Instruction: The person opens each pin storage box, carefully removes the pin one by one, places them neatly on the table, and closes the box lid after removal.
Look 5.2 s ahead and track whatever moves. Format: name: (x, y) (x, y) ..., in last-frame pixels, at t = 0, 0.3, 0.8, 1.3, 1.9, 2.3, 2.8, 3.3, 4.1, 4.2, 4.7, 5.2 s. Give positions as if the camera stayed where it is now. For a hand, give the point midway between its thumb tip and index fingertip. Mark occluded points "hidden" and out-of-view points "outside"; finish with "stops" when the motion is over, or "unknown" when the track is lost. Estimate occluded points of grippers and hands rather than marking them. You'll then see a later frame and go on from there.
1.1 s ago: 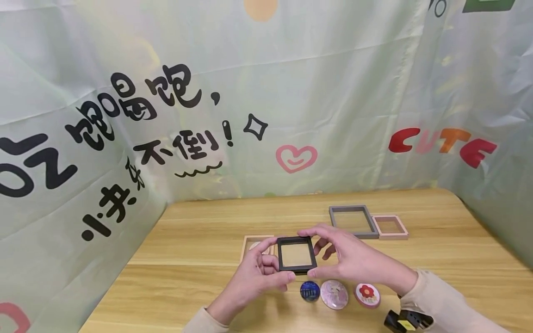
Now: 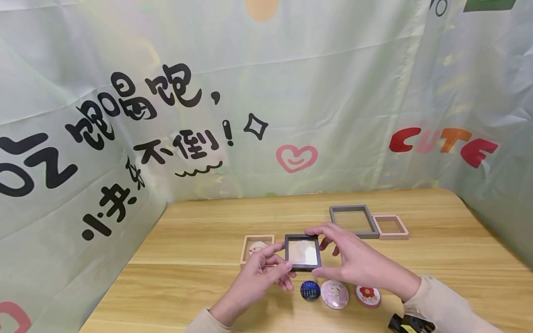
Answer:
small black frame box: (302, 253) (303, 253) (304, 253) (304, 254) (304, 254) (305, 253) (306, 243) (311, 228) stops
left hand: (296, 254) (299, 256) (298, 257) (298, 257) (298, 257) (298, 256) (296, 255) (298, 262) (298, 266) (299, 267) (297, 262) (283, 253)
right hand: (312, 254) (313, 255) (312, 256) (312, 256) (312, 256) (312, 256) (314, 246) (319, 229) stops

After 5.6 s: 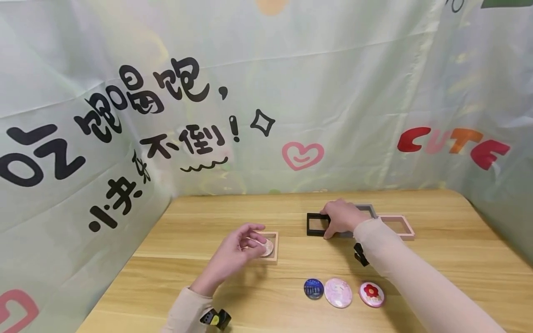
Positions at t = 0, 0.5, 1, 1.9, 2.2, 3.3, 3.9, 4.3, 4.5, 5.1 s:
beige frame box: (262, 247) (262, 247) (262, 247) (261, 247) (260, 247) (261, 249) (269, 248) (276, 245) (280, 245) (289, 249)
cream and pink round pin: (265, 248) (265, 248) (265, 248) (260, 247) (261, 247) (261, 249) (271, 248) (279, 245) (281, 246) (291, 249)
left hand: (271, 240) (259, 235) (253, 236) (250, 248) (250, 251) (252, 256) (261, 255) (268, 254) (271, 253) (281, 253)
right hand: (327, 227) (317, 223) (274, 239) (264, 255) (264, 254) (266, 258) (272, 250) (279, 246) (281, 247) (290, 251)

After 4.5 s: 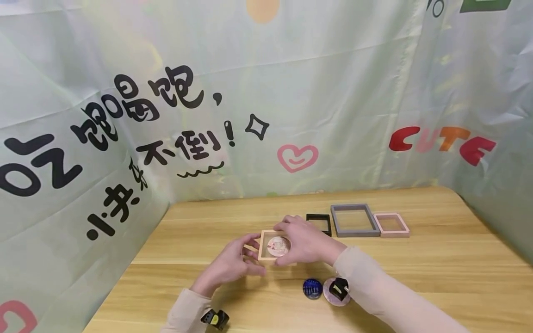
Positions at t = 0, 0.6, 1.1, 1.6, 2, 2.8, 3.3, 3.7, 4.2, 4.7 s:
beige frame box: (277, 246) (285, 249) (293, 254) (296, 251) (299, 251) (299, 253) stops
cream and pink round pin: (278, 246) (287, 249) (294, 254) (297, 251) stops
left hand: (268, 254) (278, 253) (286, 258) (288, 255) (289, 255) (294, 258) (295, 262) stops
right hand: (279, 248) (287, 251) (294, 256) (297, 250) (302, 250) (304, 254) (302, 257) (302, 257) (302, 256) (303, 251)

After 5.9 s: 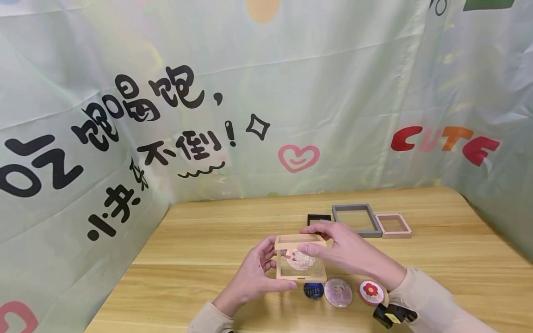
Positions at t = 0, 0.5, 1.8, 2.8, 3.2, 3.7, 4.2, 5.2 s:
beige frame box: (300, 257) (301, 257) (301, 253) (296, 248) (294, 245) (293, 246) (294, 245) (290, 242)
cream and pink round pin: (301, 257) (301, 259) (302, 260) (296, 253) (295, 251) (295, 251) (295, 252) (292, 248)
right hand: (304, 241) (307, 232) (316, 221) (307, 249) (297, 253) (293, 254) (290, 254) (288, 253)

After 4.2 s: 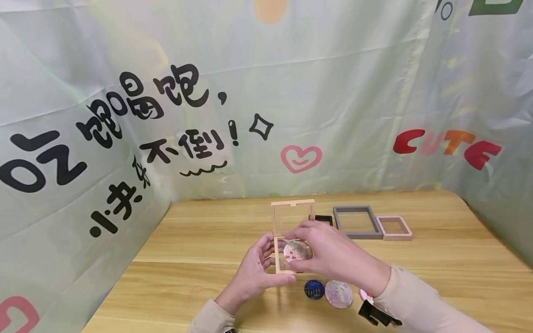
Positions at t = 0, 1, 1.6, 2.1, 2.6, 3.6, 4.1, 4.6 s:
beige frame box: (296, 245) (292, 242) (281, 237) (263, 225) (258, 220) (261, 222) (264, 224) (267, 226)
cream and pink round pin: (297, 252) (295, 248) (297, 245) (302, 247) (293, 265) (286, 280) (287, 283) (291, 285)
left hand: (294, 256) (291, 254) (279, 249) (263, 238) (257, 234) (261, 237) (263, 238) (266, 240)
right hand: (292, 254) (291, 253) (293, 248) (298, 251) (290, 268) (286, 288) (286, 289) (296, 261)

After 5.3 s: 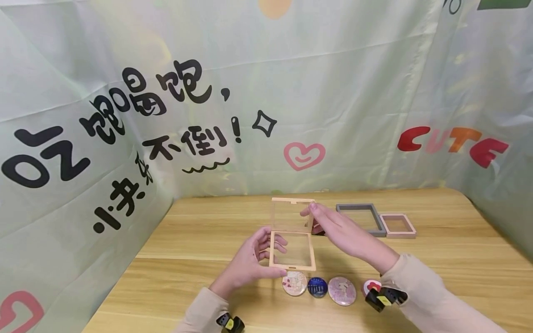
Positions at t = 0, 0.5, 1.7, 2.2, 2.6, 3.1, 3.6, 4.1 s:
beige frame box: (292, 240) (296, 243) (294, 243) (292, 240) (293, 241) (297, 240) (290, 222) (296, 221)
left hand: (289, 254) (292, 255) (287, 243) (287, 241) (289, 241) (299, 242) (291, 225) (299, 222)
right hand: (309, 212) (309, 216) (305, 250) (307, 239) (308, 242) (314, 239) (339, 253) (350, 264)

